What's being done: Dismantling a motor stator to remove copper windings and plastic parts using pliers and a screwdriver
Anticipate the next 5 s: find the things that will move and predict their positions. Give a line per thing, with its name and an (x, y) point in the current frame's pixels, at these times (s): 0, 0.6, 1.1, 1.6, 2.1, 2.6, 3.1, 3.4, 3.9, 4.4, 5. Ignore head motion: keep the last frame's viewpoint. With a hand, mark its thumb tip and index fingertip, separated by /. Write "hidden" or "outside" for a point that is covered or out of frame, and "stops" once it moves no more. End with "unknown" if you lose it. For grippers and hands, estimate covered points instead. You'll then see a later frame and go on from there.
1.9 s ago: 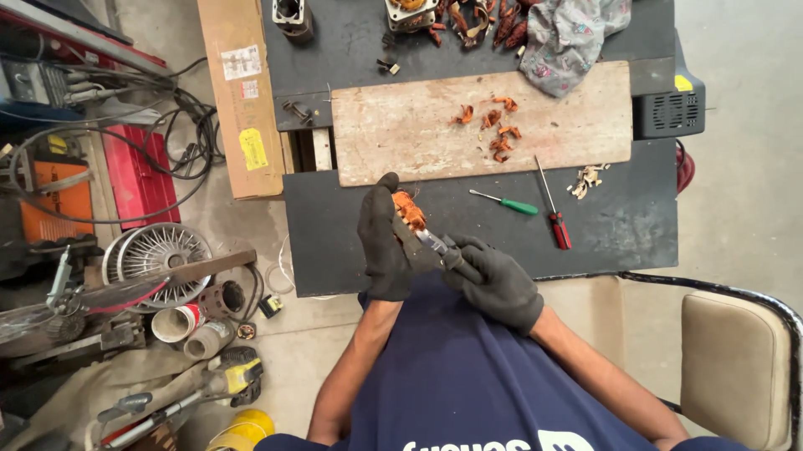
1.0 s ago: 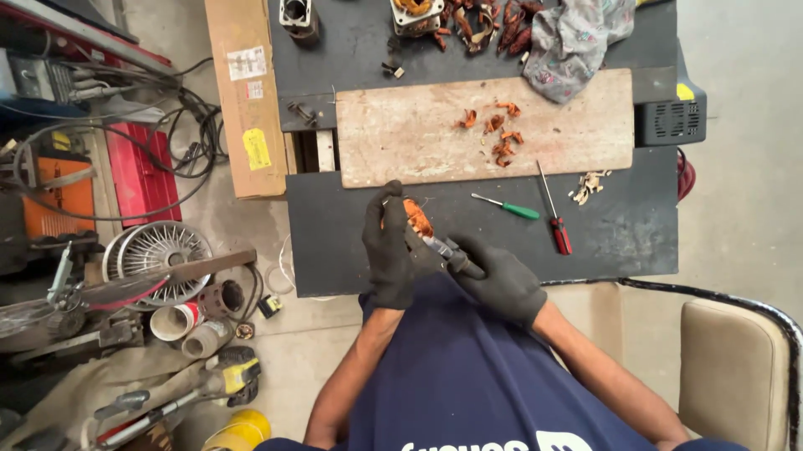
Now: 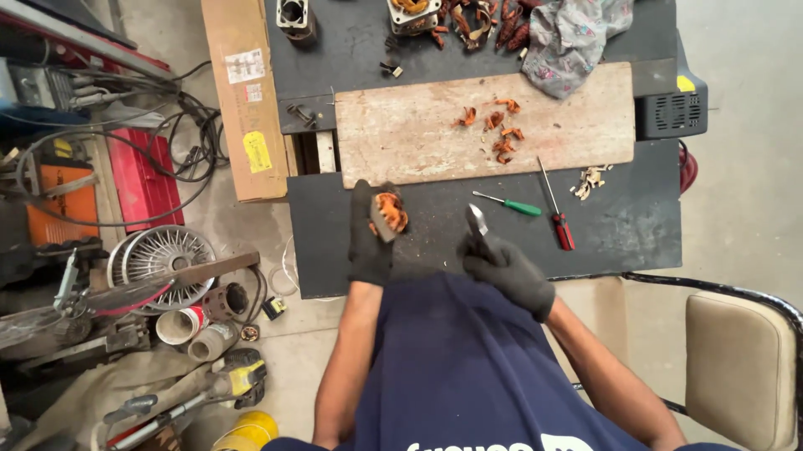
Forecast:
motor stator with copper windings: (388, 215) (410, 239) (428, 257) (423, 266) (433, 256) (423, 250) (431, 259) (424, 255) (409, 234) (400, 262) (409, 276)
cutting pliers: (483, 238) (515, 222) (493, 229) (484, 227) (494, 242) (488, 253) (485, 247) (480, 244) (456, 241) (480, 268) (480, 314)
left hand: (380, 189)/(394, 186) (377, 216)/(437, 218) (401, 224)/(447, 227) (401, 233)/(426, 243) (425, 246)/(417, 223) (411, 217)/(441, 231) (402, 232)/(434, 249) (402, 236)/(396, 219) (374, 222)/(415, 213) (368, 246)/(382, 213) (400, 282)/(381, 237)
right hand: (452, 264)/(463, 269) (516, 255)/(506, 246) (509, 213)/(483, 202) (504, 183)/(464, 188) (503, 259)/(484, 244) (524, 289)/(465, 257) (496, 265)/(480, 244) (484, 260)/(483, 248) (471, 277)/(440, 250) (500, 308)/(467, 276) (506, 349)/(504, 346)

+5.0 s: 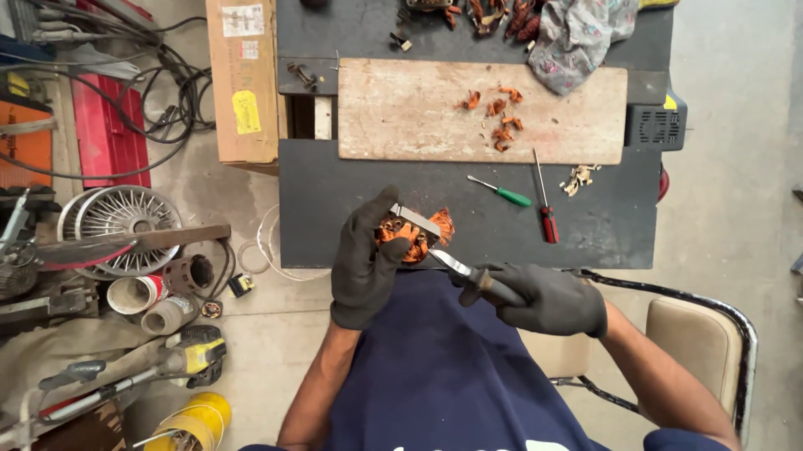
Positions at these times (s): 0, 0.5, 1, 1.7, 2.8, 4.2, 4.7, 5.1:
motor stator with copper windings: (413, 233) (419, 241) (430, 249) (395, 206) stops
cutting pliers: (478, 279) (478, 287) (484, 287) (430, 228) (429, 224) (423, 235) (419, 245) (425, 229)
left hand: (404, 238)/(387, 191) (428, 260)/(421, 206) (444, 262)/(453, 213) (403, 217)/(399, 184) (405, 182)/(392, 197) (402, 185)/(392, 192) (393, 187)/(394, 198) (394, 185)/(388, 195)
right hand: (501, 315)/(500, 311) (492, 322)/(495, 314) (501, 321)/(483, 321) (430, 236)/(431, 226) (429, 232)/(424, 217) (419, 241)/(422, 226) (417, 245)/(426, 227) (431, 237)/(429, 221)

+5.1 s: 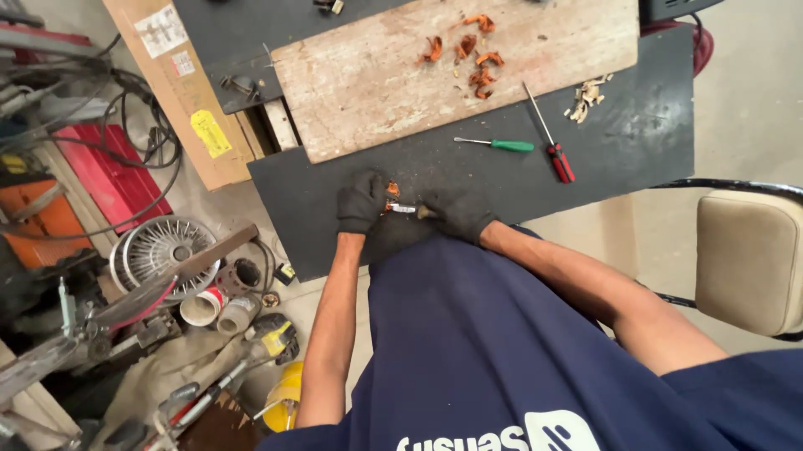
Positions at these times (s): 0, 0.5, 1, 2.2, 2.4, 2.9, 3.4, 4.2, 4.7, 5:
left hand: (377, 174)/(375, 185) (377, 176)/(374, 187) (379, 178)/(377, 183) (379, 171)/(378, 187) (376, 173)/(378, 187) (376, 175)/(377, 187) (388, 180)/(388, 190) (390, 184)/(385, 199) (393, 184)/(388, 186) (391, 179)/(385, 189)
right hand: (432, 220)/(426, 201) (426, 224)/(427, 206) (427, 226)/(431, 204) (412, 217)/(435, 189) (421, 225)/(423, 202) (423, 227)/(424, 207) (413, 213)/(423, 175) (415, 225)/(425, 211) (420, 225)/(423, 207) (423, 226)/(426, 209)

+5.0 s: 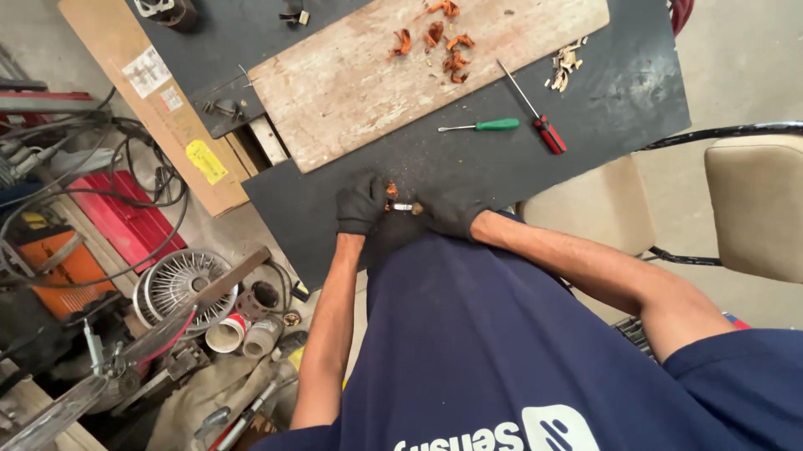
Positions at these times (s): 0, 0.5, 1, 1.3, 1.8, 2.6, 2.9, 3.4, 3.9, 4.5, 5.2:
motor stator with copper windings: (388, 195) (389, 196) (391, 194) (390, 194) (390, 200) (386, 191) (383, 186) (382, 198) (371, 228) (357, 240) (373, 298)
cutting pliers: (419, 209) (415, 211) (415, 213) (418, 212) (423, 213) (422, 213) (424, 222) (419, 206) (445, 232) (481, 221) (477, 250)
left hand: (378, 177)/(375, 188) (379, 181)/(375, 192) (393, 192)/(389, 205) (385, 191)/(387, 194) (374, 188)/(381, 194) (373, 181)/(379, 187) (375, 186)/(381, 188) (372, 176)/(369, 187) (336, 214)/(360, 205) (336, 226)/(366, 202) (336, 297)/(342, 291)
right hand: (416, 219)/(418, 203) (412, 216)/(415, 202) (415, 212)/(412, 206) (420, 223)/(411, 197) (419, 222)/(412, 197) (417, 220)/(423, 204) (424, 219)/(423, 203) (421, 220)/(421, 201) (458, 256)/(441, 237) (479, 242)/(467, 223) (495, 282)/(475, 269)

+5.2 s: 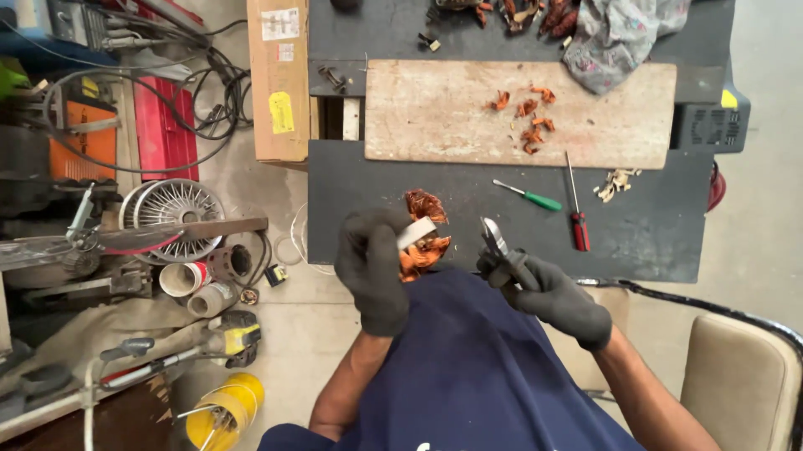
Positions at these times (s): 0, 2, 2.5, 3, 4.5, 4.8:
motor stator with copper windings: (420, 237) (465, 278) (473, 276) (433, 250) (420, 233) (405, 223)
cutting pliers: (507, 259) hidden hidden hidden (496, 227) (482, 227)
left hand: (392, 219)/(397, 219) (459, 213)/(483, 223) (465, 223)/(484, 225) (426, 212)/(439, 210) (402, 221)/(413, 223) (393, 216)/(401, 213)

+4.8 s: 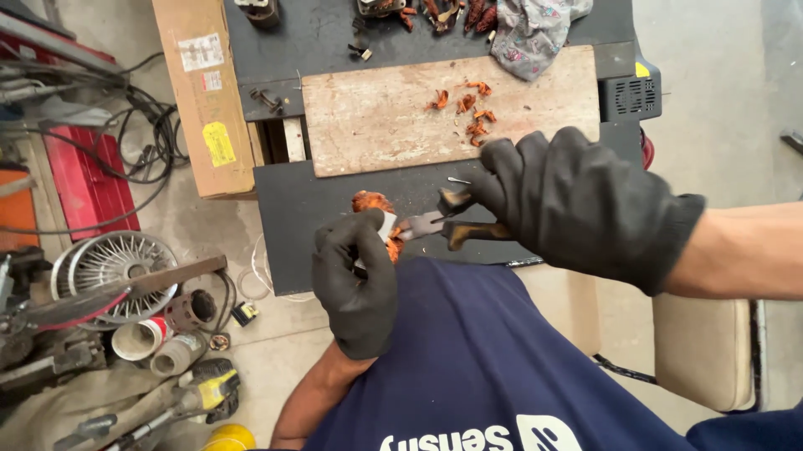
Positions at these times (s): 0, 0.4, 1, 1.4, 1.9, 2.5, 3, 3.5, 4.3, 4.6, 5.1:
motor stator with copper windings: (379, 229) (384, 194) (400, 239) (401, 234) (398, 217) (389, 196) (406, 203) (404, 195) (385, 241) (380, 260) (358, 238)
cutting pliers: (457, 219) (451, 189) (484, 228) (484, 223) (469, 211) (448, 200) (458, 211) (447, 213) (460, 217) (460, 221) (467, 226)
left hand: (365, 225)/(373, 220) (395, 189)/(395, 193) (373, 213)/(383, 217) (365, 210)/(385, 213) (381, 217)/(394, 213) (386, 204)/(388, 197) (422, 215)/(422, 206) (433, 200)/(421, 206) (342, 219)/(363, 221) (335, 225)/(360, 228) (342, 202)/(349, 186)
right hand: (455, 213)/(520, 174) (467, 185)/(486, 170) (523, 240)/(522, 222) (530, 211)/(507, 194) (510, 183)/(488, 133) (488, 173)/(505, 162) (472, 218)/(488, 195) (456, 223)/(461, 203) (459, 236)/(473, 205) (457, 232)/(473, 206) (485, 193)/(483, 178)

